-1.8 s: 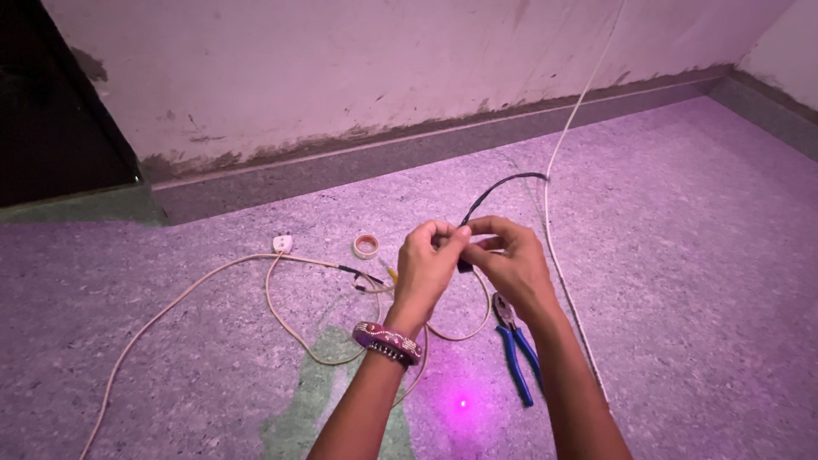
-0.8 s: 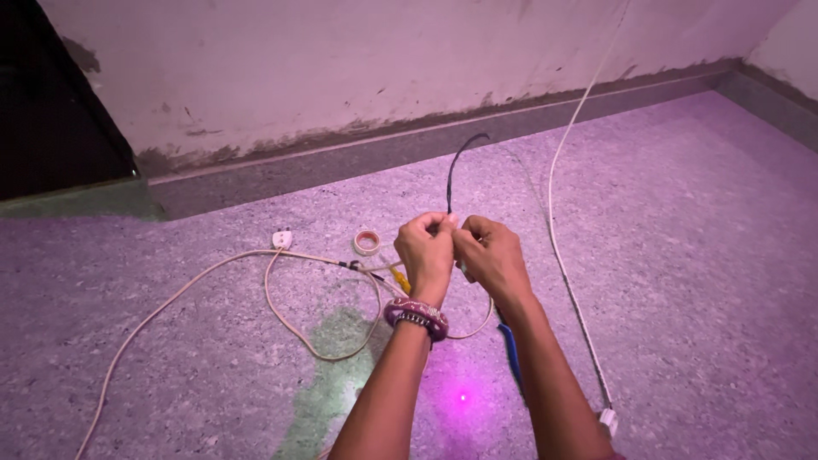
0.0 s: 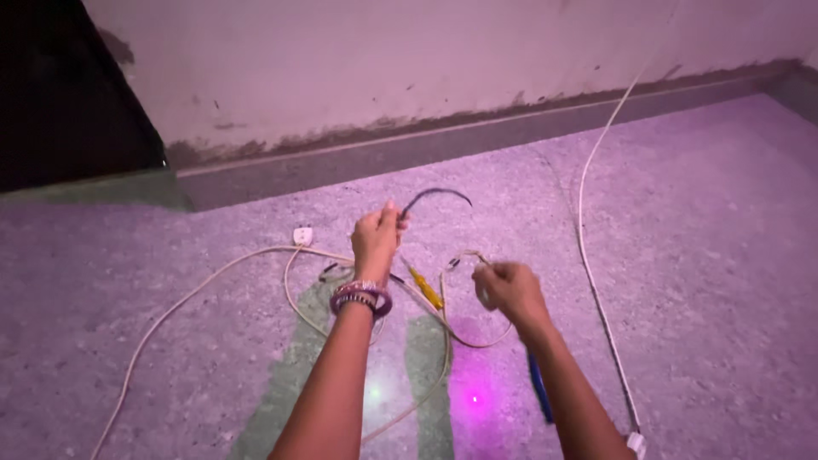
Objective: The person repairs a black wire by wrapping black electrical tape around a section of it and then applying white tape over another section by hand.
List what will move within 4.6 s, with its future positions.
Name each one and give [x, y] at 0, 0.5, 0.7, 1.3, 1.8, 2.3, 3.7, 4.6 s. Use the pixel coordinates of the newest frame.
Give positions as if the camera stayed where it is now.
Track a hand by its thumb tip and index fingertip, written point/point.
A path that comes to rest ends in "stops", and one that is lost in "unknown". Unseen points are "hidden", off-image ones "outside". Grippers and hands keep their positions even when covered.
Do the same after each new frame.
black electrical tape roll: [484, 293] [476, 305] [473, 310] [466, 320] stops
white plug cord with black-taped end: [406, 211] [407, 211] [407, 209] [448, 220] [469, 240] [489, 242] [469, 216] [437, 207]
left hand: [392, 207]/[403, 220] [398, 223]/[397, 217] [399, 221]/[401, 218] [428, 233]/[430, 235] [453, 253]/[455, 259] [477, 253]/[478, 260] [404, 254]/[404, 245] [386, 277]/[379, 264]
right hand: [477, 272]/[480, 294] [457, 297]/[464, 305] [457, 305]/[462, 303] [452, 226]/[442, 224] [494, 194]/[488, 191] [524, 182]/[517, 187] [483, 206]/[478, 203] [451, 214]/[462, 201]

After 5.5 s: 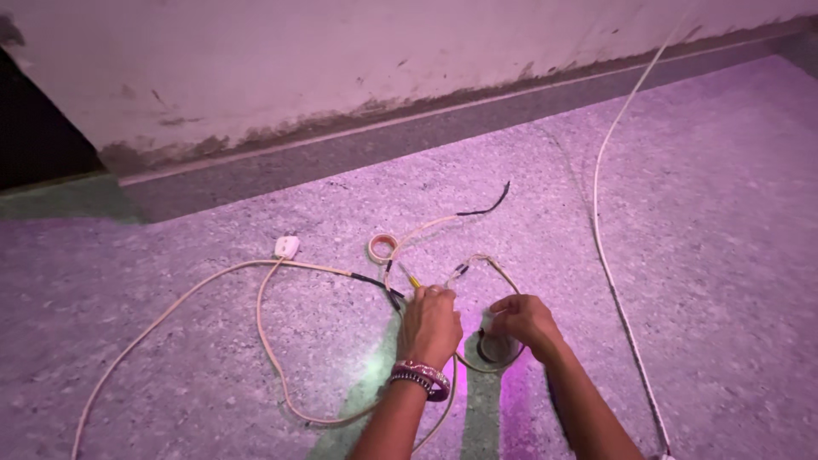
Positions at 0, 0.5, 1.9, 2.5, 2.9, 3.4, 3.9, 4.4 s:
black electrical tape roll: [495, 345] [510, 327] [556, 258] [554, 275] [559, 282] [565, 289] [558, 289] [557, 287]
long white cable with spliced joints: [460, 270] [478, 271] [638, 315] outside [754, 418] outside [816, 430] outside
left hand: [459, 313]/[453, 299] [464, 298]/[470, 286] [512, 253]/[512, 256] [537, 258]/[537, 250] [540, 272]/[554, 260] [554, 267]/[552, 275] [550, 267]/[551, 277] [534, 260]/[534, 260]
right hand: [493, 325]/[491, 314] [513, 325]/[508, 315] [555, 258]/[544, 244] [569, 270]/[551, 255] [576, 272]/[557, 270] [580, 278]/[562, 277] [565, 286]/[553, 277] [597, 265]/[547, 267]

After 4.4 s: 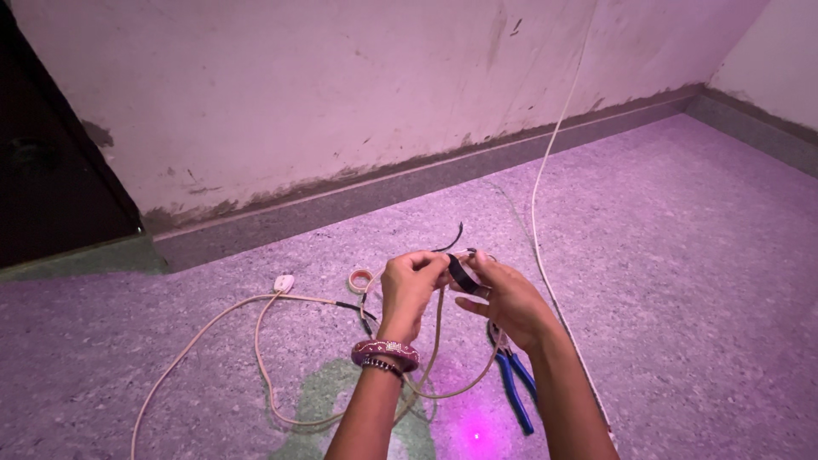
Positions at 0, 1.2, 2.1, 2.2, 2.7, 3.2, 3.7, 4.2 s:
black electrical tape roll: [463, 275] [454, 276] [447, 262] [446, 257] [451, 252] [460, 260] [462, 269] [466, 272]
long white cable with spliced joints: [460, 256] [463, 266] [462, 261] [465, 260] [463, 268] [478, 258] [477, 254] [473, 253]
left hand: [445, 258]/[447, 260] [454, 272]/[449, 270] [453, 273]/[452, 281] [454, 270]/[454, 276] [456, 269]/[452, 263] [449, 274]/[456, 268] [436, 274]/[451, 271] [457, 268]/[460, 266]
right hand: [481, 256]/[456, 263] [466, 271]/[463, 275] [464, 273]/[463, 269] [464, 271]/[465, 268] [471, 268]/[472, 267] [474, 259]/[473, 263] [466, 267]/[468, 260] [474, 267]/[468, 259]

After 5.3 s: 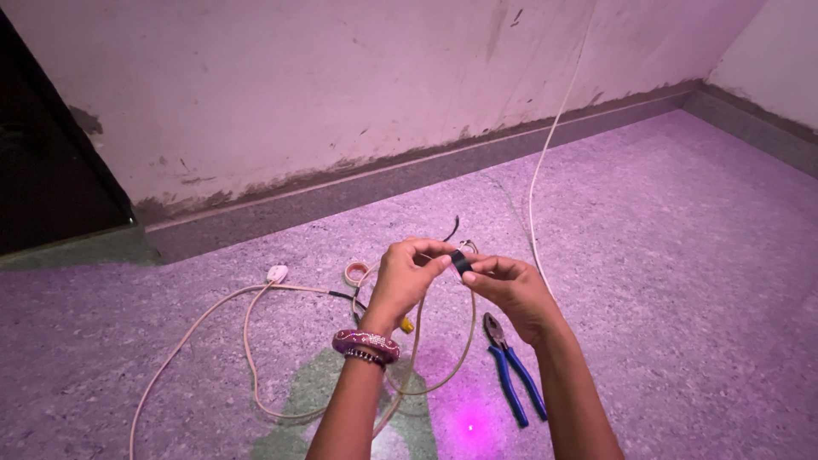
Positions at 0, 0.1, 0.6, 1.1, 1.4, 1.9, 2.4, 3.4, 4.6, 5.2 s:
black electrical tape roll: [461, 264] [461, 265] [459, 268] [451, 265] [449, 261] [453, 251] [463, 245] [476, 244] [455, 261] [452, 269]
long white cable with spliced joints: [460, 248] [461, 248] [465, 249] [461, 252] [452, 259] [458, 264] [459, 263] [463, 260] [442, 240] [449, 246]
left hand: [449, 260]/[452, 250] [450, 264]/[453, 253] [457, 265]/[456, 252] [447, 257]/[446, 257] [450, 259]/[444, 255] [448, 262]/[445, 258] [459, 263]/[449, 251] [453, 259]/[445, 265] [432, 230]/[435, 245] [451, 254]/[445, 251]
right hand: [469, 279]/[470, 276] [468, 281]/[468, 274] [469, 272]/[464, 265] [457, 269]/[458, 265] [452, 271]/[456, 251] [453, 273]/[447, 258] [468, 259]/[463, 250] [487, 243]/[478, 246] [457, 281]/[459, 278] [464, 258]/[458, 245]

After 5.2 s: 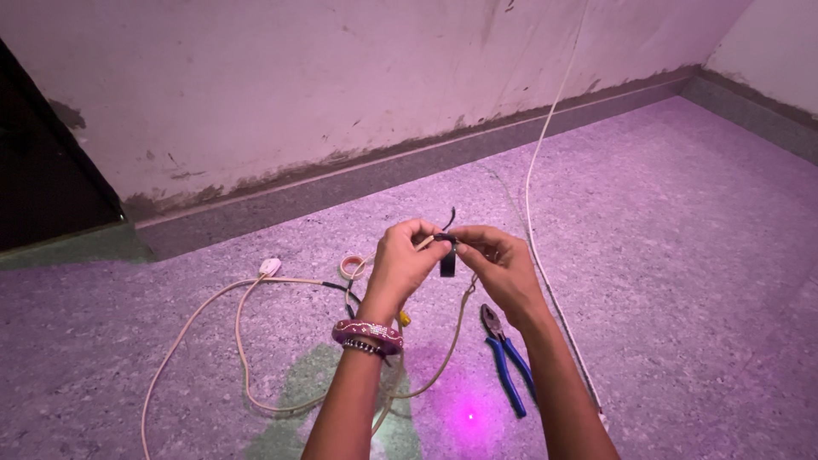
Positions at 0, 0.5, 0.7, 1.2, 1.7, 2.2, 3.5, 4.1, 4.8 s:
black electrical tape roll: [447, 261] [450, 234] [446, 241] [466, 233] [467, 227] [459, 229] [449, 261] [455, 255] [461, 238]
long white cable with spliced joints: [445, 238] [444, 235] [448, 234] [457, 250] [457, 246] [437, 243] [441, 239] [449, 238] [461, 255]
left hand: [447, 246]/[440, 242] [446, 239]/[438, 232] [449, 240]/[445, 230] [469, 240]/[457, 243] [450, 247]/[455, 256] [429, 243]/[431, 259] [444, 244]/[437, 242] [455, 241]/[442, 223] [455, 248]/[440, 250]
right hand: [459, 249]/[453, 236] [461, 241]/[452, 233] [461, 235]/[454, 231] [469, 244]/[483, 221] [471, 247]/[487, 219] [467, 255]/[472, 219] [458, 258]/[452, 242] [461, 255]/[466, 222] [470, 268]/[471, 230]

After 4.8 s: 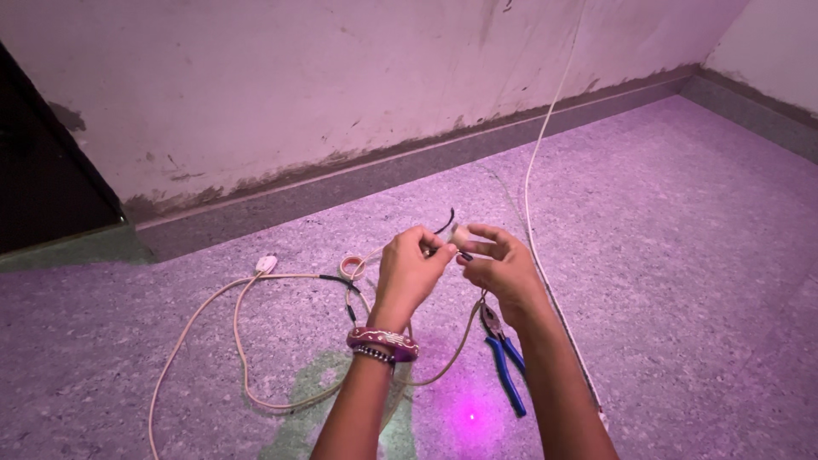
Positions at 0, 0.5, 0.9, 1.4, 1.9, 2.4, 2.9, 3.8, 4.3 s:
black electrical tape roll: [460, 238] [465, 233] [482, 240] [469, 252] [462, 270] [457, 272] [454, 279] [462, 259] [466, 249]
long white cable with spliced joints: [460, 254] [463, 257] [466, 259] [452, 254] [445, 243] [447, 245] [452, 250] [460, 255] [466, 259]
left hand: [454, 247]/[439, 249] [454, 252]/[447, 254] [461, 261]/[464, 261] [444, 250]/[446, 255] [440, 241]/[447, 243] [445, 247]/[446, 243] [450, 246]/[450, 240] [457, 247]/[442, 263] [462, 250]/[453, 263]
right hand: [469, 267]/[470, 229] [472, 245]/[463, 233] [477, 238]/[476, 229] [473, 243]/[463, 235] [466, 266]/[451, 254] [484, 264]/[464, 248] [464, 259]/[456, 251] [467, 265]/[465, 245] [473, 260]/[463, 255]

